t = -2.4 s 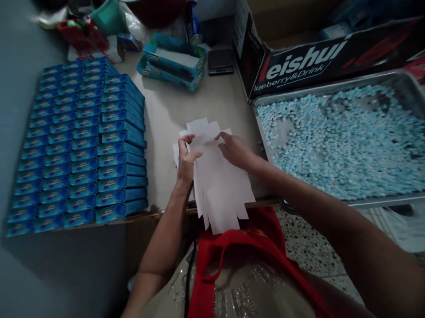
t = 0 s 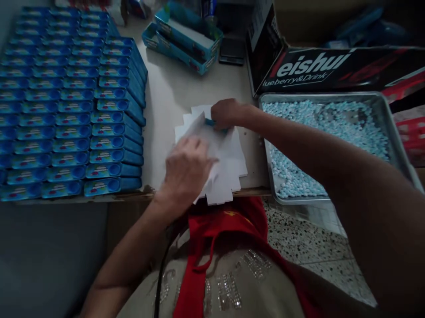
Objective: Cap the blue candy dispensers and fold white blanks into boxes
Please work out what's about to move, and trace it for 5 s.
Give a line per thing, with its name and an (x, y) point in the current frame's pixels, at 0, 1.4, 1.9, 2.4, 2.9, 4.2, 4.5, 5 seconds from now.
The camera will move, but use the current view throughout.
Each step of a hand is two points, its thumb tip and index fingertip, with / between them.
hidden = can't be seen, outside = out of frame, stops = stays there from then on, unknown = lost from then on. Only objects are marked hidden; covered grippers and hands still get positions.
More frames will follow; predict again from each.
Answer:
white and teal box blank: (207, 155) (197, 151) (202, 150) (215, 154) (209, 143) (210, 152) (211, 159) (215, 169)
left hand: (211, 159)/(206, 146) (207, 164)/(198, 162) (210, 167)/(210, 164) (202, 165)/(200, 171) (202, 157)/(199, 151) (197, 165)/(192, 165) (210, 155)/(204, 141) (204, 153)/(205, 137)
right hand: (217, 126)/(221, 124) (217, 161)/(217, 158) (220, 162)/(217, 164) (238, 129)/(219, 137) (221, 151)/(208, 150) (216, 166)/(216, 164) (228, 162)/(220, 165) (230, 152)/(232, 151)

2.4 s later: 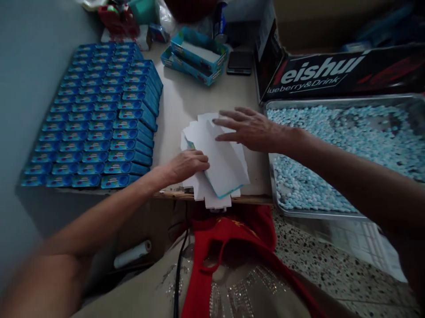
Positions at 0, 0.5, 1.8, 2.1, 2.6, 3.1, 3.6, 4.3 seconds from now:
white and teal box blank: (216, 157) (207, 147) (212, 156) (212, 165) (219, 170) (218, 165) (218, 166) (226, 175)
left hand: (203, 167)/(202, 173) (202, 159)/(201, 154) (200, 167)/(195, 166) (211, 158)/(207, 145) (208, 156)/(210, 141) (211, 150)/(216, 134) (211, 143)/(212, 132) (209, 153)/(214, 148)
right hand: (239, 134)/(220, 141) (222, 154)/(210, 153) (218, 169)/(219, 168) (229, 166)/(222, 169) (232, 156)/(236, 155) (237, 153)/(234, 141) (232, 146)/(219, 138) (234, 151)/(231, 149)

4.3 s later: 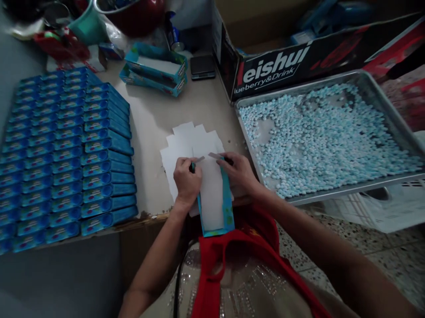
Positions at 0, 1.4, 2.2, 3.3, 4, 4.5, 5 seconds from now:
white and teal box blank: (214, 193) (216, 202) (218, 196) (157, 43) (166, 57) stops
white and teal box blank: (186, 146) (186, 146) (186, 146) (201, 176) (196, 172) (200, 182) (210, 191)
left hand: (194, 168)/(199, 162) (197, 172)/(198, 163) (197, 205)/(199, 193) (186, 139)/(180, 130) (170, 116)/(159, 114) (171, 154)/(169, 144) unknown
right hand: (218, 161)/(215, 158) (209, 167)/(208, 165) (205, 163)/(205, 166) (171, 26)/(174, 24) (207, 128)/(209, 127) (214, 148)/(219, 141) (213, 151)/(205, 151)

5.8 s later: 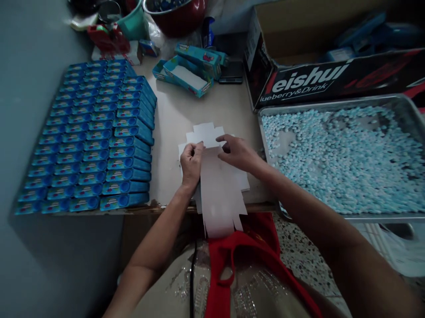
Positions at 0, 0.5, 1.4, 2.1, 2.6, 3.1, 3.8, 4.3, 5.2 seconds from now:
white and teal box blank: (219, 185) (218, 192) (205, 175) (209, 171) (206, 172) (206, 173) (227, 176) (221, 151) (218, 156)
left hand: (201, 143)/(203, 150) (204, 161)/(205, 156) (189, 171)/(185, 160) (220, 186)/(218, 191) (215, 174)/(206, 185) (220, 187)/(211, 182) (203, 181)/(208, 187) (211, 163)/(211, 153) (210, 171)/(208, 167)
right hand: (223, 155)/(216, 143) (212, 152)/(213, 152) unknown

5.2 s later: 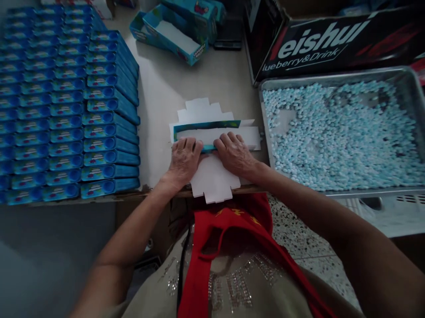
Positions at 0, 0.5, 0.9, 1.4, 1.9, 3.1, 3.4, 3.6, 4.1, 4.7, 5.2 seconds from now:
white and teal box blank: (212, 138) (216, 143) (216, 153) (215, 164) (215, 165) (216, 178) (218, 177) (219, 172) (220, 172) (218, 179) (210, 165)
left hand: (205, 153)/(202, 149) (207, 159)/(199, 161) (219, 167)/(211, 160) (199, 138)/(196, 128) (203, 129)/(204, 131) (207, 149)/(209, 144) (208, 143)/(205, 143) (201, 135)/(205, 139) (196, 137)/(198, 144) (202, 146)/(202, 147) (187, 133)/(181, 126)
right hand: (219, 150)/(217, 149) (225, 153)/(219, 155) (223, 162)/(220, 163) (223, 150)/(218, 148) (217, 134)/(210, 134) (225, 145)/(218, 146) (226, 145)/(217, 144) (226, 141)/(216, 141) (226, 145)/(221, 131) (213, 145)/(212, 146) (215, 128)/(209, 127)

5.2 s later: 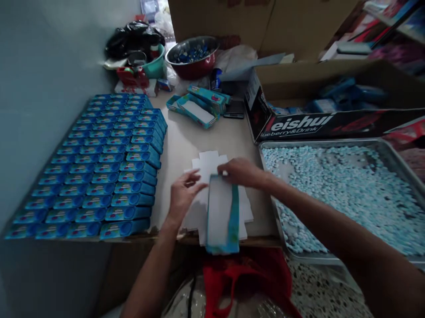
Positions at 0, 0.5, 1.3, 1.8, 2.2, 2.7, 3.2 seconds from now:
white and teal box blank: (222, 212) (205, 88) (208, 96) stops
white and teal box blank: (202, 194) (217, 199) (225, 207) (225, 215) (229, 213) (232, 210) (229, 213)
left hand: (204, 181)/(200, 174) (208, 164)/(205, 153) (196, 181)/(200, 164) (214, 197)/(219, 170) (218, 176)/(215, 170) (219, 172)/(205, 161) (212, 169)/(209, 177)
right hand: (228, 177)/(223, 175) (215, 110)/(219, 96) (241, 184)/(247, 174) (238, 179)/(232, 178) (235, 176)/(226, 174) (234, 175)/(227, 169) (233, 182)/(226, 168)

